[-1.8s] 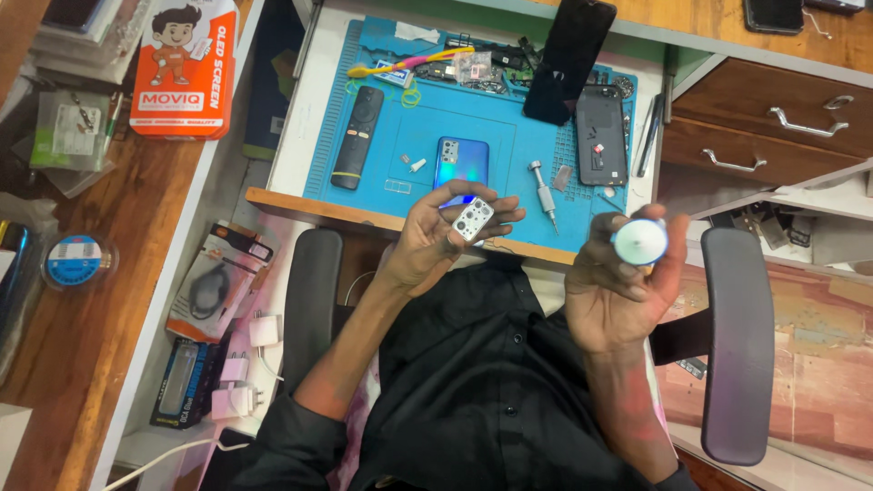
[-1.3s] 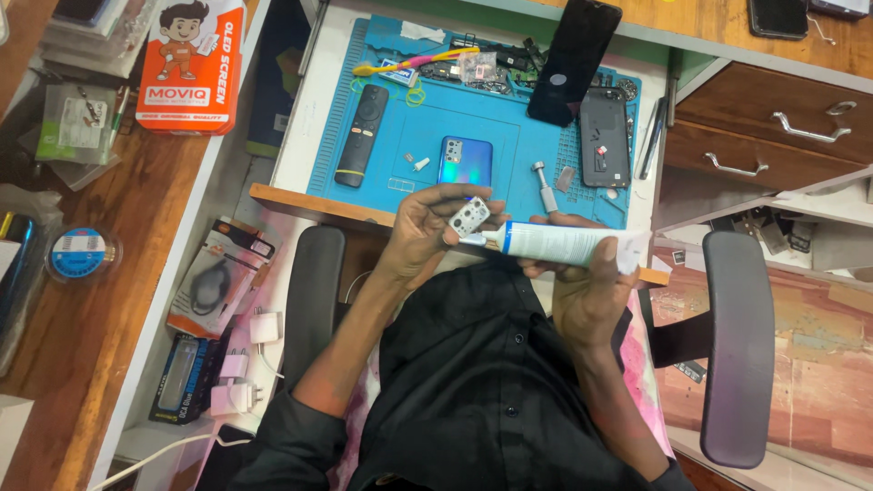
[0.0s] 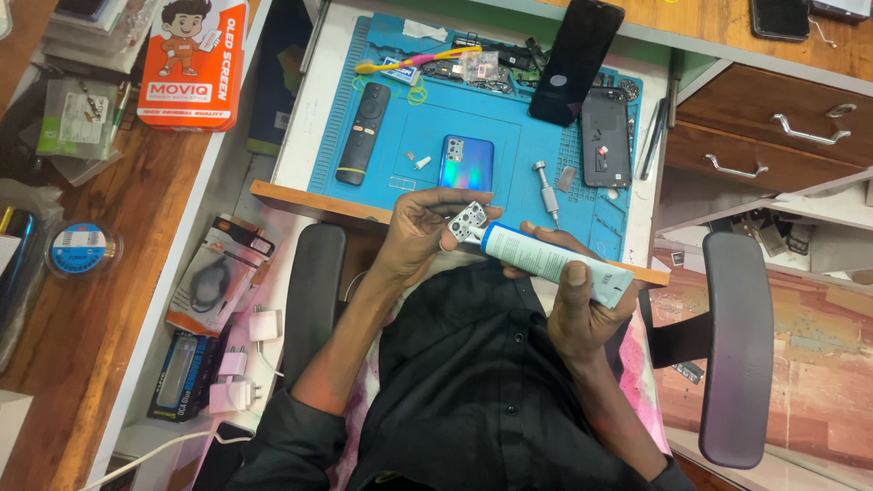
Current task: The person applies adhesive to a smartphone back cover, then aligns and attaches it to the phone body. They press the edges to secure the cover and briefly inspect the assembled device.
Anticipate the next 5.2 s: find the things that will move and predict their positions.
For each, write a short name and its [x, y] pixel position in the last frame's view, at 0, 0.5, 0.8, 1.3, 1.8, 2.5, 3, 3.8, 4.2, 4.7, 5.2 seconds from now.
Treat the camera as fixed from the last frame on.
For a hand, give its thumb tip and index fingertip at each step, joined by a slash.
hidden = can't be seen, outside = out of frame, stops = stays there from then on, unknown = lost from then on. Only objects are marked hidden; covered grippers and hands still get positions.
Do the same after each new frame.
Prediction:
left hand: [456, 241]/[483, 196] [454, 243]/[482, 198] [457, 241]/[482, 199] [453, 245]/[482, 201] [451, 244]/[483, 202] [452, 247]/[485, 204] [448, 247]/[480, 204] [451, 248]/[484, 205] [451, 251]/[486, 206] [462, 249]/[491, 210] [459, 258]/[494, 216]

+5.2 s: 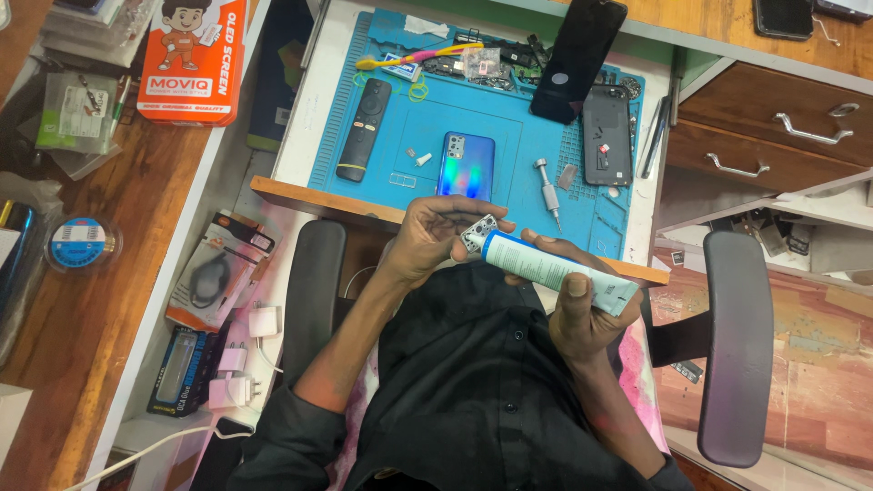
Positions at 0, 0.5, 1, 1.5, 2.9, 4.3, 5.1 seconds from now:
white and blue adhesive tube: [554, 270] [557, 270] [558, 268] [572, 264] [571, 270] stops
right hand: [575, 279]/[545, 245] [580, 279]/[550, 242] [580, 279]/[552, 241] [598, 274]/[570, 235] [593, 279]/[566, 241] [594, 279]/[561, 245] [597, 281]/[568, 242]

